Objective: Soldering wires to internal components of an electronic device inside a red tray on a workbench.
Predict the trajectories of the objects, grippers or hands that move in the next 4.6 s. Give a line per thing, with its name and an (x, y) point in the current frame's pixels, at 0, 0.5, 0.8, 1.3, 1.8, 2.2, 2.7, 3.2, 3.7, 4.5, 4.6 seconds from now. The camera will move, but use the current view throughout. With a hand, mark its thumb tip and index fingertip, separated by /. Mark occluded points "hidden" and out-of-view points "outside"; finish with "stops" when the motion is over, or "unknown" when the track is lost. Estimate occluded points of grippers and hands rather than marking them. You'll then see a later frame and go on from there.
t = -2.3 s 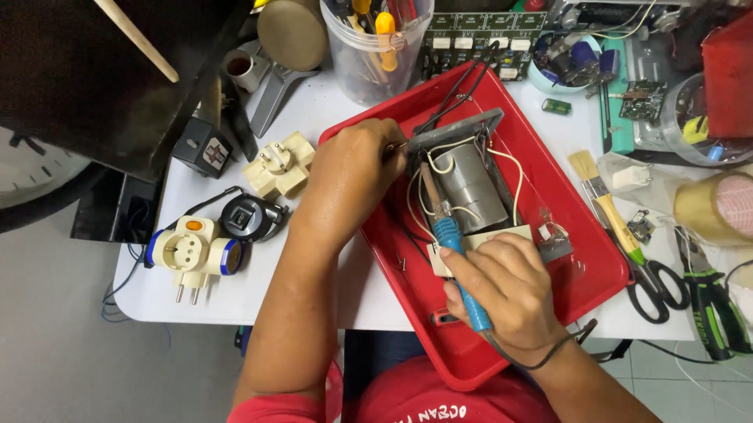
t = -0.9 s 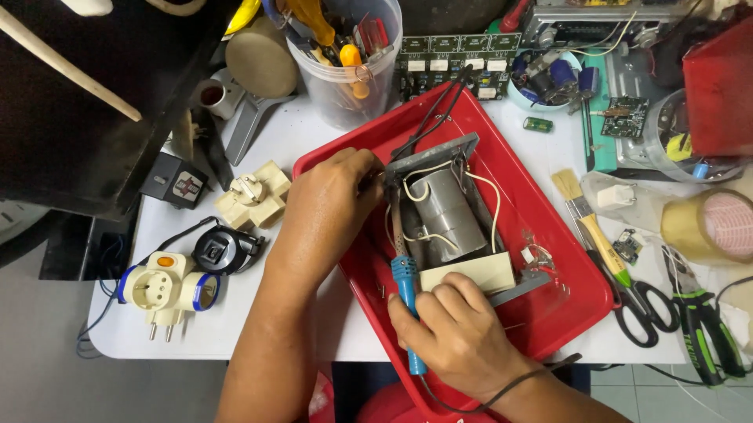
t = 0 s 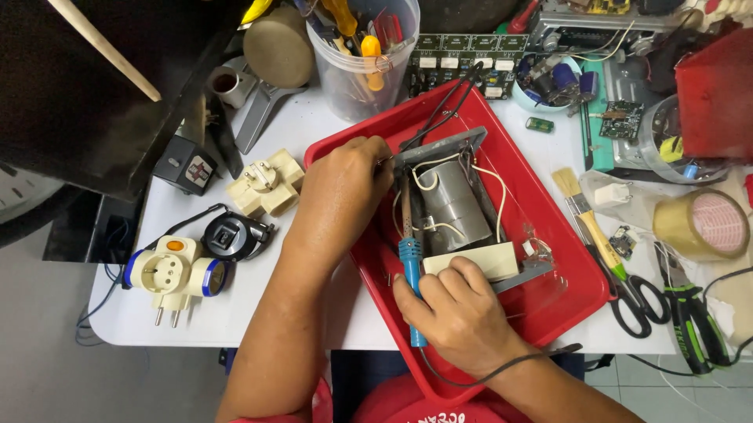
left hand: (384, 166)/(378, 172) (388, 165)/(380, 170) (381, 161)/(376, 166) (385, 167)/(376, 171) (386, 170)/(376, 170) (386, 168)/(375, 170) (388, 166)/(379, 171) (391, 162)/(381, 168) (380, 158)/(371, 163) (388, 162)/(377, 160) (388, 160)/(375, 157)

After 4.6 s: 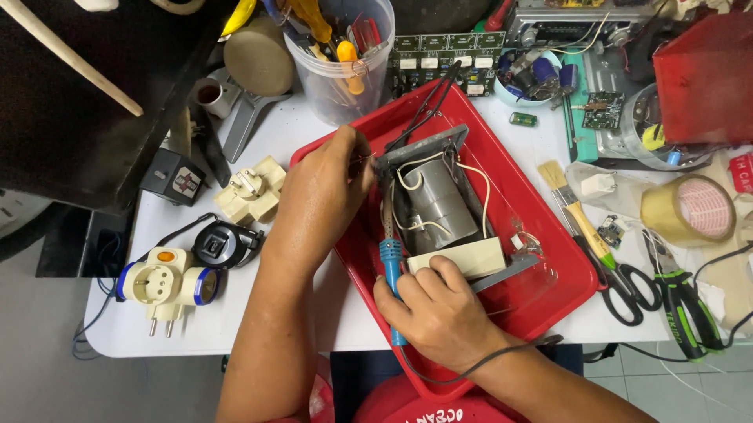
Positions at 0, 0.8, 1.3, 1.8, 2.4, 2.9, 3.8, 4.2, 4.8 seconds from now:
left hand: (370, 162)/(357, 159) (368, 162)/(361, 158) (371, 162)/(362, 158) (371, 167)/(366, 160) (373, 168)/(368, 162) stops

